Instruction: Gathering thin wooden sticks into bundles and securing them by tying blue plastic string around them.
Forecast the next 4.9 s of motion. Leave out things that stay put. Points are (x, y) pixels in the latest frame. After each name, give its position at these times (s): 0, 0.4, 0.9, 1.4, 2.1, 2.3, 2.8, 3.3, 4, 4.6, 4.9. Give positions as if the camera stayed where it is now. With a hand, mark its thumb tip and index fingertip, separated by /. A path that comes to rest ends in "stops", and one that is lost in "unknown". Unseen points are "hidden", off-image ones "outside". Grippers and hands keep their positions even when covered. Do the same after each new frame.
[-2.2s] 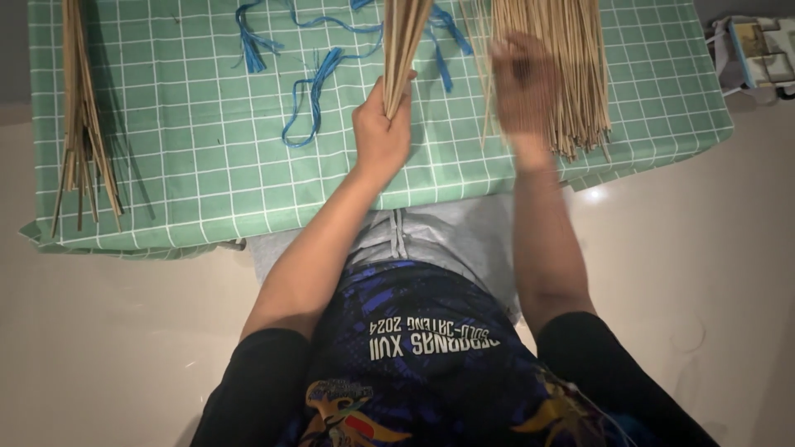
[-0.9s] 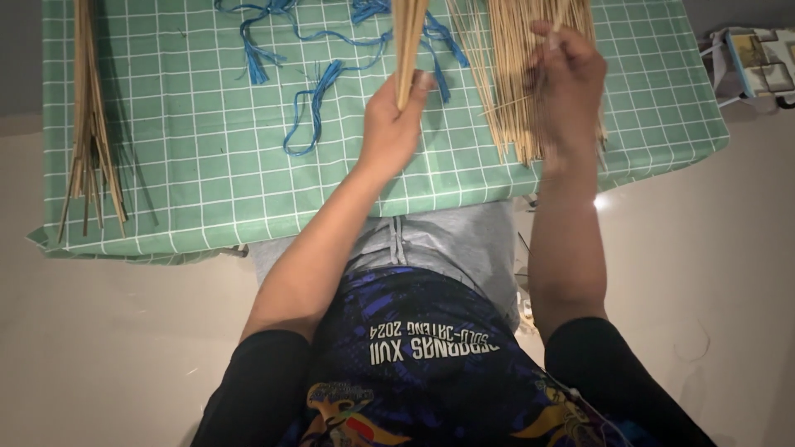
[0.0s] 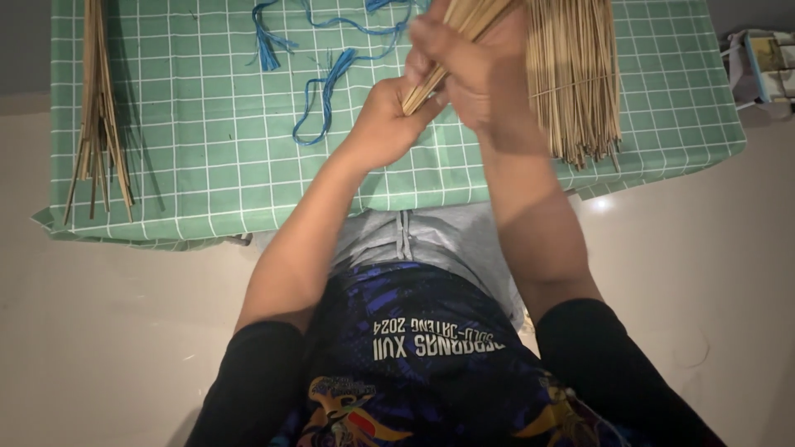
bundle of thin wooden sticks: (462, 31) (425, 40) (418, 38) (294, 52) (296, 56) (265, 56) (105, 76) (92, 60) (194, 39) (249, 45) (305, 50)
blue plastic string: (323, 102) (323, 102) (323, 102) (323, 102) (323, 102) (372, 81) (339, 79) (355, 92) (543, 93) (383, 171) (316, 141)
left hand: (439, 103)/(437, 112) (417, 116)/(412, 108) (418, 116)/(412, 104) (342, 67)/(367, 89) (345, 79)/(379, 78) (348, 75)/(369, 70) (190, 48)/(205, 32) (141, 16)/(168, 22) (217, 23)/(257, 59) (312, 43)/(367, 64) (376, 74)/(397, 53)
right hand: (418, 31)/(429, 21) (371, 73)/(373, 35) (372, 79)/(372, 52) (474, 17)/(476, 4) (392, 32)/(386, 20) (400, 92)/(390, 79) (490, 128)/(484, 104) (598, 185)/(590, 160) (780, 155)/(776, 135) (432, 85)/(407, 82) (386, 169)/(379, 130)

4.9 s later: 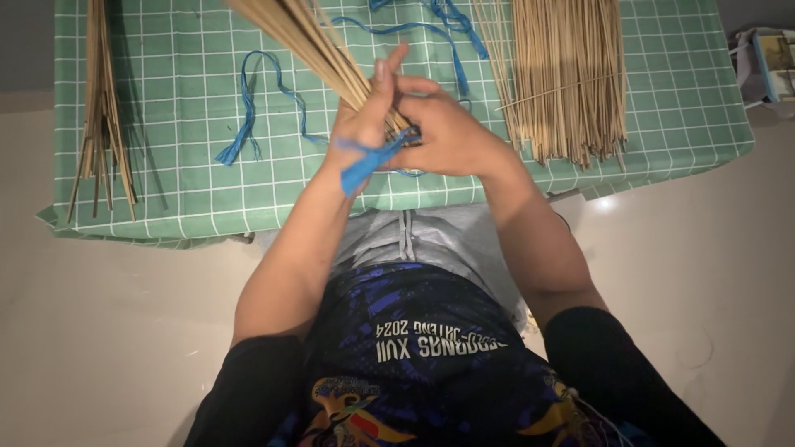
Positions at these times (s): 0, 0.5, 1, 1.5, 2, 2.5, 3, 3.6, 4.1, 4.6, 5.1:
bundle of thin wooden sticks: (311, 43) (337, 45) (272, 32) (208, 85) (317, 171) (338, 186) (342, 188) (340, 173) (212, 162) (245, 196) (227, 164)
blue plastic string: (320, 137) (386, 150) (383, 171) (390, 170) (436, 204) (405, 214) (386, 219) (396, 216) (407, 150) (437, 175) (410, 151)
left hand: (383, 68)/(404, 47) (411, 91)/(422, 102) (380, 98)/(402, 68) (374, 110)/(358, 100) (401, 113)/(373, 142) (395, 110)/(397, 152) (415, 125)/(432, 116) (412, 113)/(436, 112) (399, 147)/(416, 87) (424, 185)/(432, 105) (393, 150)/(406, 78)
right hand: (391, 166)/(384, 125) (392, 146)/(405, 156) (403, 151)/(411, 141) (482, 89)/(474, 81) (481, 110)/(470, 40) (454, 103)/(465, 70) (421, 129)/(418, 90) (424, 138)/(440, 77) (454, 122)/(456, 121) (437, 147)/(440, 139) (445, 177)/(438, 169)

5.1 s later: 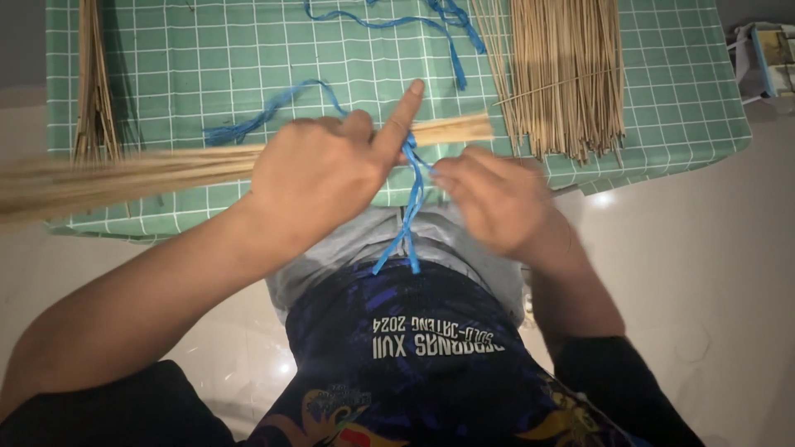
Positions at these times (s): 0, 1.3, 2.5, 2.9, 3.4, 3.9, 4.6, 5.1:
bundle of thin wooden sticks: (224, 165) (250, 169) (324, 113) (238, 78) (227, 114) (265, 166) (258, 160) (247, 145)
blue plastic string: (410, 151) (430, 142) (462, 126) (511, 112) (463, 148) (474, 181) (462, 154) (447, 121)
left hand: (393, 151)/(406, 78) (417, 144)/(413, 101) (457, 34)/(464, 2) (457, 45)/outside (434, 153)/(467, 99) (468, 196)/(449, 145) (455, 155)/(444, 99) (442, 111)/(392, 99)
right hand: (445, 178)/(438, 170) (438, 173)/(430, 183) (468, 165)/(461, 164) (560, 165)/(556, 144) (486, 80)/(503, 78) (449, 95)/(441, 101) (451, 148)/(434, 140) (469, 164)/(453, 164)

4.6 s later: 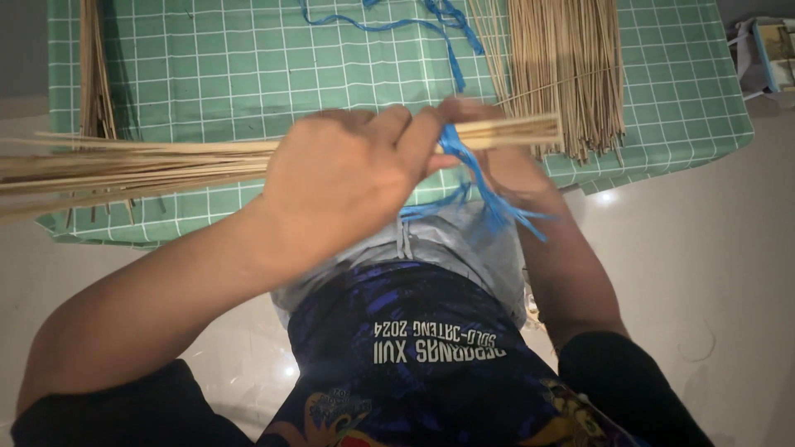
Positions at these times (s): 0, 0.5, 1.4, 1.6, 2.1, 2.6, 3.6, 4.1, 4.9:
bundle of thin wooden sticks: (248, 159) (236, 144) (286, 121) (302, 119) (239, 133) (236, 126) (230, 74) (239, 76) (254, 81)
blue plastic string: (457, 149) (441, 115) (421, 85) (421, 60) (417, 58) (426, 76) (477, 58) (526, 34) (487, 57)
left hand: (449, 150)/(437, 93) (435, 106)/(383, 94) (428, 75)/(393, 75) (440, 75)/(405, 99) (393, 53)/outside (406, 64)/outside (424, 10)/(423, 16) unknown
right hand: (446, 143)/(429, 135) (464, 159)/(448, 160) (489, 144)/(460, 117) (429, 158)/(431, 87) (482, 160)/(472, 133) (469, 167)/(460, 147) (459, 130)/(457, 98) (567, 96)/(552, 83) (545, 112)/(533, 90)

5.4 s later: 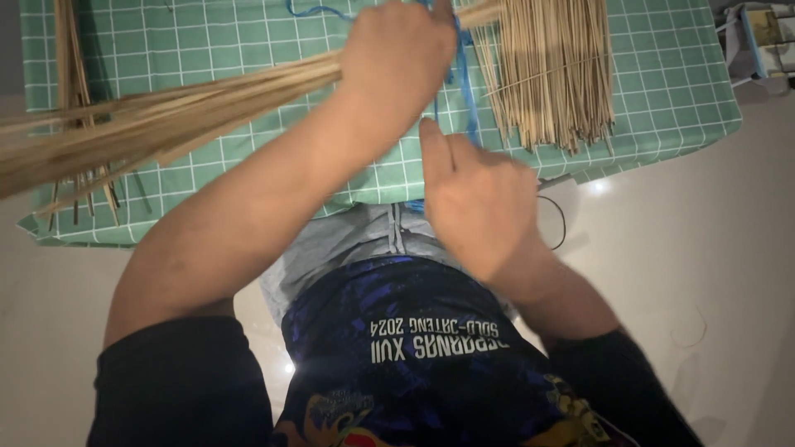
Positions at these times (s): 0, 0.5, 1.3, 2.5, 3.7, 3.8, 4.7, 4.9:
bundle of thin wooden sticks: (236, 97) (247, 73) (311, 136) (418, 154) (399, 147) (393, 147) (355, 150) (353, 148)
blue plastic string: (462, 62) (492, 87) (497, 112) (499, 114) (493, 66) (489, 65) (448, 88) (450, 94)
left hand: (429, 31)/(424, 14) (457, 77)/(475, 35) (480, 118)/(474, 79) (500, 113)/(512, 77) (482, 84)/(498, 86) (477, 86)/(496, 81) (448, 109)/(450, 64) (453, 117)/(437, 79)
right hand: (451, 150)/(442, 110) (549, 13)/(566, 10) (506, 116)/(495, 99) (482, 185)/(493, 146) (500, 181)/(524, 126) (517, 167)/(531, 120) (502, 189)/(503, 172) (511, 182)/(509, 168)

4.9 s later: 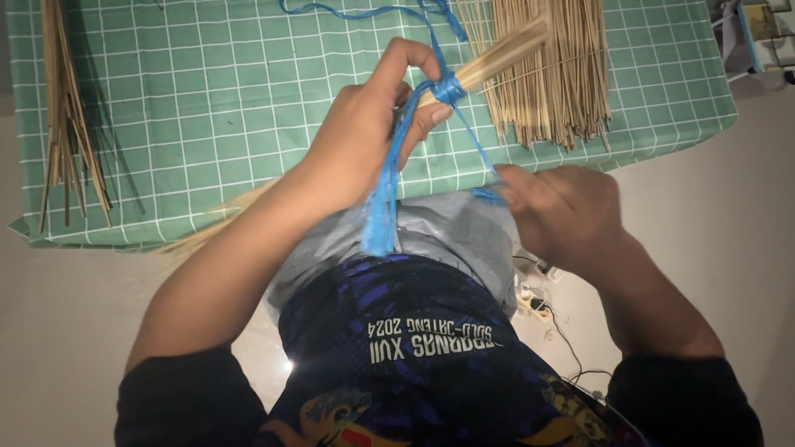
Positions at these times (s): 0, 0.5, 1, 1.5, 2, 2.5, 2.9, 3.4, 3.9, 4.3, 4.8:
bundle of thin wooden sticks: (348, 147) (309, 166) (293, 168) (267, 190) (285, 188) (282, 202) (247, 219) (308, 201) (268, 222) (324, 207) (309, 218)
blue plastic string: (445, 91) (450, 106) (483, 159) (444, 127) (456, 157) (455, 202) (419, 168) (436, 159) (433, 190) (416, 163) (458, 214)
left hand: (448, 115)/(432, 76) (450, 122)/(432, 88) (450, 148)/(455, 126) (420, 130)/(424, 59) (440, 156)/(444, 93) (433, 196)/(449, 124) (384, 164)/(413, 93) (425, 174)/(422, 105) (413, 213)/(421, 172) (410, 184)/(408, 145) (438, 229)/(445, 187)
right hand: (508, 179)/(505, 165) (519, 157)/(500, 158) (497, 101)/(491, 92) (458, 177)/(449, 172) (460, 155)/(452, 143) (461, 161)/(449, 151) (457, 173)/(448, 176) (445, 198)/(438, 197) (459, 174)/(462, 168) (431, 187)/(418, 180) (466, 165)/(461, 167)

